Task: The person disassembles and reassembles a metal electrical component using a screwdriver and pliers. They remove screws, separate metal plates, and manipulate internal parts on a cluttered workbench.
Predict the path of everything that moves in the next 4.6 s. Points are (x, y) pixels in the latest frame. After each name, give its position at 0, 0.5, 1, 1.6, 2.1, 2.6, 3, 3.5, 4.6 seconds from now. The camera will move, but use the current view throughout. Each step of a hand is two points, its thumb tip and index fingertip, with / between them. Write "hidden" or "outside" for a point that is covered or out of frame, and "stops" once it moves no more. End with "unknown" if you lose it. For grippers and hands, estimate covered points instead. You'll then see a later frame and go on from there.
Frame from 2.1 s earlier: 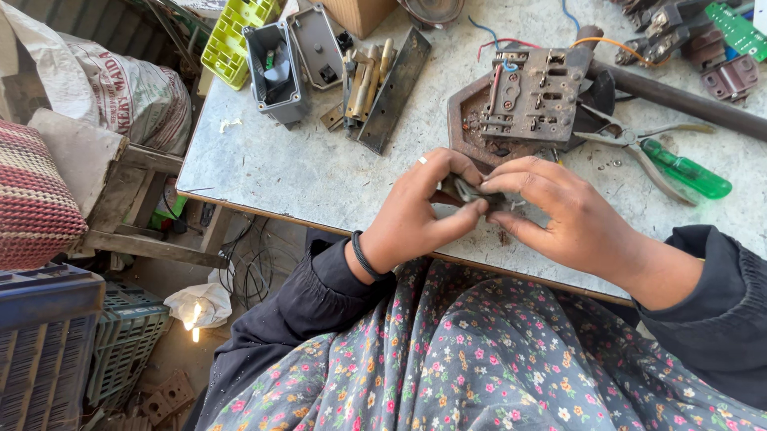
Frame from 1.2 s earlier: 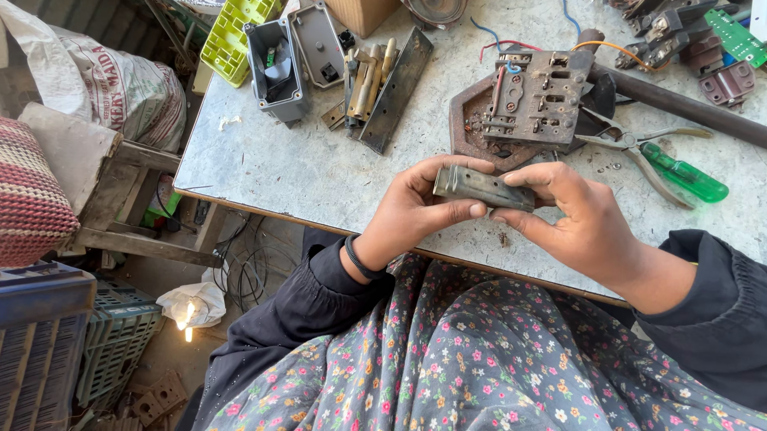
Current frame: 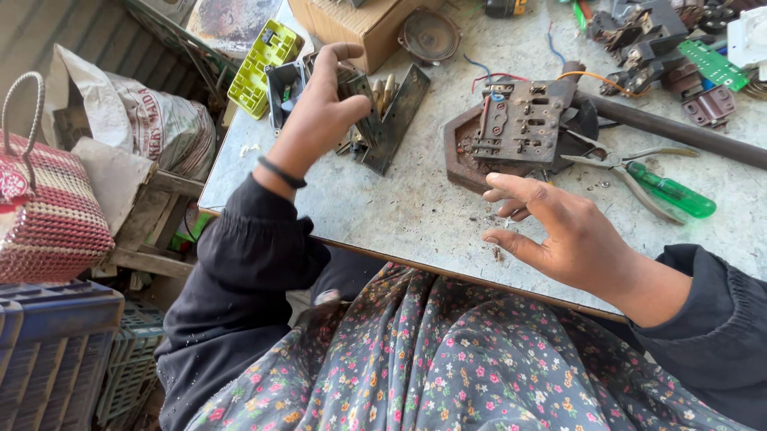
dark metal door latch: (358, 102) (389, 94) (387, 113) (384, 99) (384, 99) (384, 99) (384, 99) (382, 95) (380, 89)
left hand: (366, 104)/(358, 49) (386, 94)/(384, 49) (383, 78)/(396, 31) (325, 99)/(346, 82) (319, 93)/(343, 84) (357, 107)/(345, 81) (403, 138)/(370, 61) (381, 127)/(370, 66) (394, 156)/(355, 107)

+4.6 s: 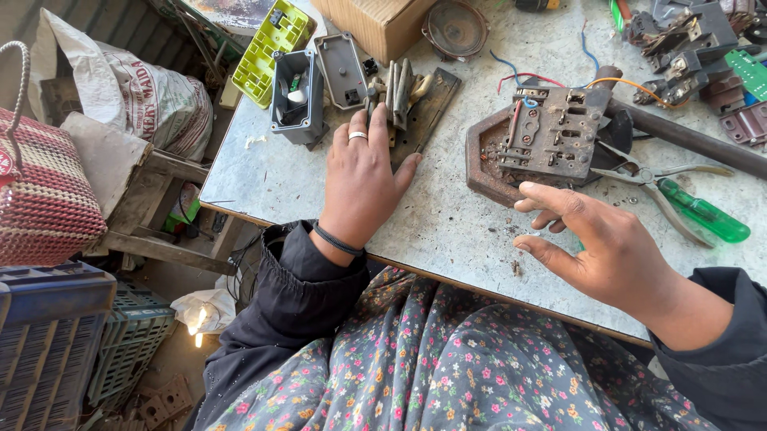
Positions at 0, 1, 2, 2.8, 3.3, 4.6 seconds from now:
dark electrical switch block with terminals: (551, 132) (551, 132) (564, 127) (579, 117) (579, 101) (511, 62)
left hand: (416, 159)/(377, 105) (426, 155)/(410, 89) (534, 123)/(542, 53) (506, 90)/(544, 65) (509, 104)/(548, 51) (450, 36)/(514, 46)
right hand: (521, 250)/(528, 185) (532, 241)/(541, 180) (578, 192)/(626, 103) (569, 182)/(557, 142) (569, 170)/(558, 159) (578, 226)/(605, 211)

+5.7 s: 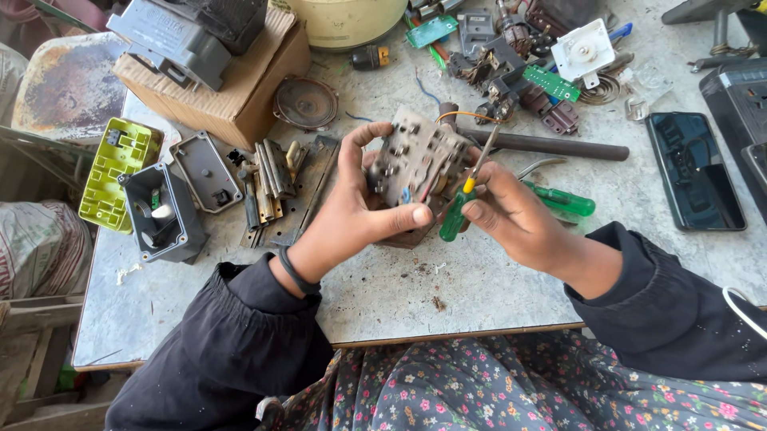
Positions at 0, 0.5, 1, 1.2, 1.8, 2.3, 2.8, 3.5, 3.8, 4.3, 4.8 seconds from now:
dark electrical switch block with terminals: (417, 162) (379, 168) (372, 169) (377, 174) (378, 176) (381, 180) (385, 193) stops
green screwdriver with yellow collar: (466, 192) (466, 193) (454, 209) (453, 209) (454, 204) (454, 207) (458, 207) (464, 199) stops
left hand: (424, 218)/(387, 130) (411, 204)/(364, 106) (405, 212)/(351, 120) (409, 222)/(355, 126) (414, 226)/(360, 125) (415, 242)/(367, 129) (391, 192)/(376, 168) (394, 197)/(376, 174) (392, 194)/(377, 173) (394, 197)/(379, 177) (397, 198)/(393, 163)
right hand: (467, 209)/(456, 188) (469, 209)/(454, 195) (476, 209)/(450, 223) (475, 207)/(450, 227) (465, 215)/(453, 206) (462, 224)/(456, 201) (471, 215)/(453, 200) (474, 211)/(469, 186) (473, 216)/(465, 190) (473, 215)/(460, 184) (477, 212)/(459, 182)

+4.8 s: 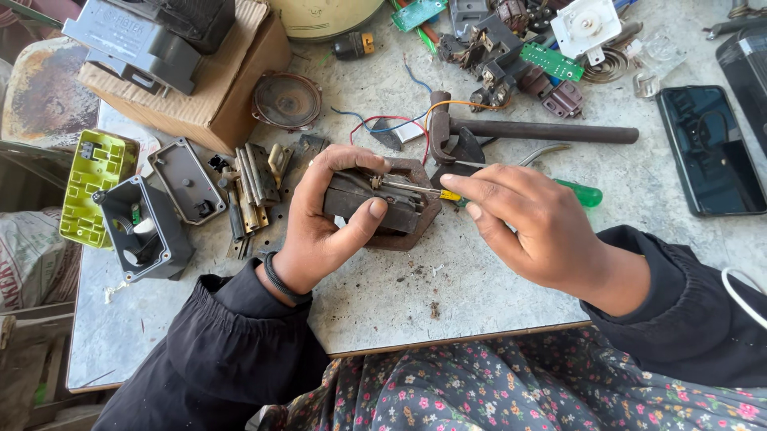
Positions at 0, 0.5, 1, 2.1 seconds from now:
right hand: (470, 212)/(447, 182) (456, 219)/(455, 185) (464, 221)/(458, 193) (472, 217)/(454, 188)

